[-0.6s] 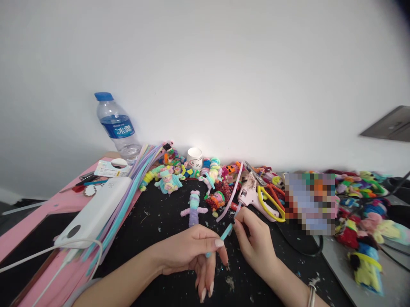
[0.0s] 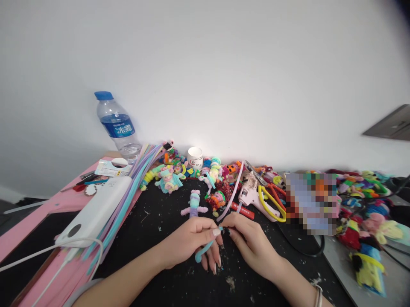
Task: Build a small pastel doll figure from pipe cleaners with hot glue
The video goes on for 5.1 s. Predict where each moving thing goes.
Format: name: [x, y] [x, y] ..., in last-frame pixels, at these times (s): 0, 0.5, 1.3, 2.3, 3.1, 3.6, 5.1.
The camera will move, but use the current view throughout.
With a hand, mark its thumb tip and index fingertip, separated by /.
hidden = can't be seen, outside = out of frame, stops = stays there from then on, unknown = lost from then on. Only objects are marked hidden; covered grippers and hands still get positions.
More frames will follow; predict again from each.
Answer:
short light blue pipe cleaner: [209, 244] [209, 244] [210, 244] [210, 254] [211, 253] [210, 256] [212, 262]
left hand: [222, 229]/[221, 244] [223, 226]/[220, 236] [223, 228]/[220, 237] [227, 237]/[223, 247] [225, 233]/[222, 245] [226, 235]/[221, 248] [227, 245]/[220, 250]
right hand: [230, 228]/[222, 231] [231, 227]/[220, 227] [228, 229]/[226, 237] [225, 231]/[230, 247] [227, 228]/[232, 243] [222, 234]/[229, 251] [229, 231]/[234, 249]

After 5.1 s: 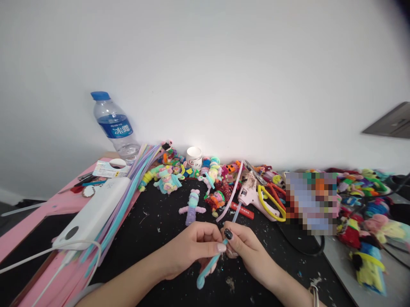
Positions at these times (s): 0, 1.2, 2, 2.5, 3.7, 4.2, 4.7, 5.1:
short light blue pipe cleaner: [211, 263] [212, 256] [210, 251] [209, 256] [216, 245] [217, 244] [220, 244] [219, 247]
left hand: [226, 246]/[219, 251] [227, 243]/[221, 251] [225, 236]/[218, 245] [226, 241]/[220, 250] [226, 238]/[222, 247] [227, 241]/[221, 246] [227, 245]/[221, 250] [228, 246]/[221, 251]

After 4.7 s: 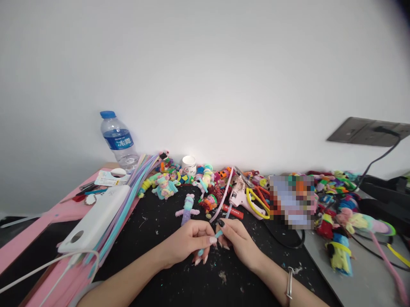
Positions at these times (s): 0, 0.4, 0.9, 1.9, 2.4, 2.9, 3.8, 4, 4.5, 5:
short light blue pipe cleaner: [213, 239] [211, 241] [204, 251] [207, 225] [206, 224] [206, 225] [207, 224] [206, 225] [205, 223] [210, 221]
left hand: [218, 238]/[213, 244] [219, 239]/[214, 245] [219, 239]/[216, 244] [214, 222]/[212, 225] [214, 221]/[213, 234] [214, 222]/[211, 234] [216, 225]/[215, 238] [216, 223]/[218, 234] [215, 223]/[219, 235] [210, 216]/[217, 228]
right hand: [220, 221]/[222, 243] [219, 226]/[222, 243] [215, 228]/[225, 243] [221, 228]/[222, 235] [221, 229]/[222, 241] [219, 233]/[221, 241] [215, 237]/[218, 233] [217, 232]/[218, 229] [218, 231]/[210, 226] [221, 226]/[214, 221]

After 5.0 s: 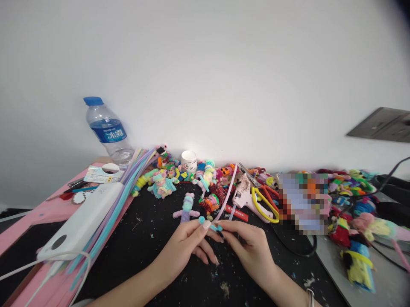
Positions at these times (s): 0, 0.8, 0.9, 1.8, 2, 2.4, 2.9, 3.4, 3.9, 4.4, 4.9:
short light blue pipe cleaner: [211, 226] [213, 233] [212, 233] [213, 236] [213, 236] [214, 233] [222, 222] [225, 210] hidden hidden hidden
lavender pipe cleaner doll with pastel head: [186, 211] [186, 211] [186, 211] [186, 211] [186, 211] [186, 211] [187, 212] [198, 212] [213, 231] stops
left hand: [211, 221]/[219, 235] [214, 228]/[212, 247] [214, 228]/[212, 248] [215, 229]/[212, 248] [215, 230]/[213, 248] [214, 228]/[214, 246] [190, 207]/[190, 200] [198, 216]/[195, 196] [215, 240]/[217, 220] [217, 236]/[219, 223] [218, 233]/[216, 222]
right hand: [223, 232]/[216, 226] [217, 236]/[221, 246] [217, 237]/[221, 248] [220, 242]/[228, 259] [220, 242]/[229, 260] [224, 235]/[227, 245] [229, 219]/[229, 222] [235, 212]/[234, 210] [226, 222]/[224, 222] [227, 218]/[224, 226] [229, 222]/[225, 231]

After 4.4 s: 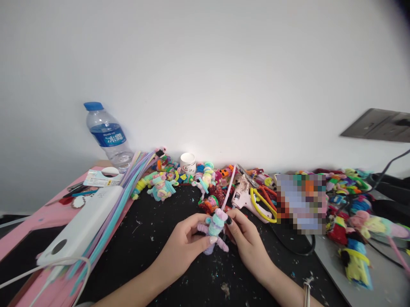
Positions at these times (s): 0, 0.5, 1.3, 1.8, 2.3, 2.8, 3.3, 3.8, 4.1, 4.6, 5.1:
lavender pipe cleaner doll with pastel head: [214, 232] [214, 232] [215, 239] [215, 241] [214, 240] [213, 243] [214, 240] [214, 239] [213, 241] [212, 240] [217, 240]
left hand: [217, 237]/[218, 224] [218, 234]/[215, 223] [216, 233]/[210, 235] [217, 240]/[213, 239] [216, 234]/[214, 236] [217, 235]/[213, 239] [219, 238]/[214, 235] [220, 240]/[208, 231] [219, 238]/[211, 235] [218, 237]/[209, 238] [213, 231]/[212, 239]
right hand: [226, 219]/[224, 227] [228, 223]/[225, 232] [219, 229]/[219, 232] [219, 232]/[219, 236] [223, 226]/[223, 237] [224, 228]/[227, 241] [222, 222]/[223, 233] [222, 224]/[222, 236] [223, 227]/[222, 238] [223, 228]/[223, 241] [219, 229]/[221, 238]

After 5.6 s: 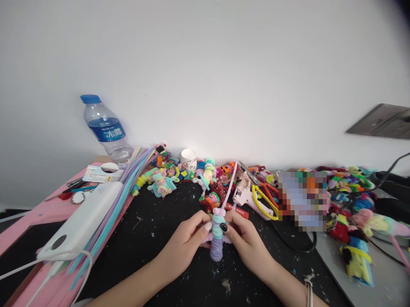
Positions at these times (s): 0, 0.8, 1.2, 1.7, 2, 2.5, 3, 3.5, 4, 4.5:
short light blue pipe cleaner: hidden hidden [215, 229] [215, 228] [215, 227] [215, 219] [214, 219] [214, 219] [234, 203] [218, 224]
lavender pipe cleaner doll with pastel head: [217, 235] [219, 239] [215, 239] [215, 239] [215, 239] [214, 231] [213, 230] [213, 228] [208, 219] [196, 198]
left hand: [214, 224]/[217, 233] [213, 226]/[217, 238] [221, 237]/[216, 236] [221, 235]/[216, 234] [224, 244]/[215, 233] [219, 233]/[214, 222] [218, 231]/[213, 221] [218, 232]/[212, 222] [208, 223]/[201, 202] [203, 221]/[211, 222]
right hand: [222, 224]/[225, 235] [220, 229]/[224, 238] [225, 228]/[222, 240] [225, 224]/[222, 236] [223, 222]/[222, 234] [225, 219]/[225, 232] [225, 220]/[224, 227] [225, 221]/[224, 227] [241, 208]/[238, 213] [230, 223]/[226, 230]

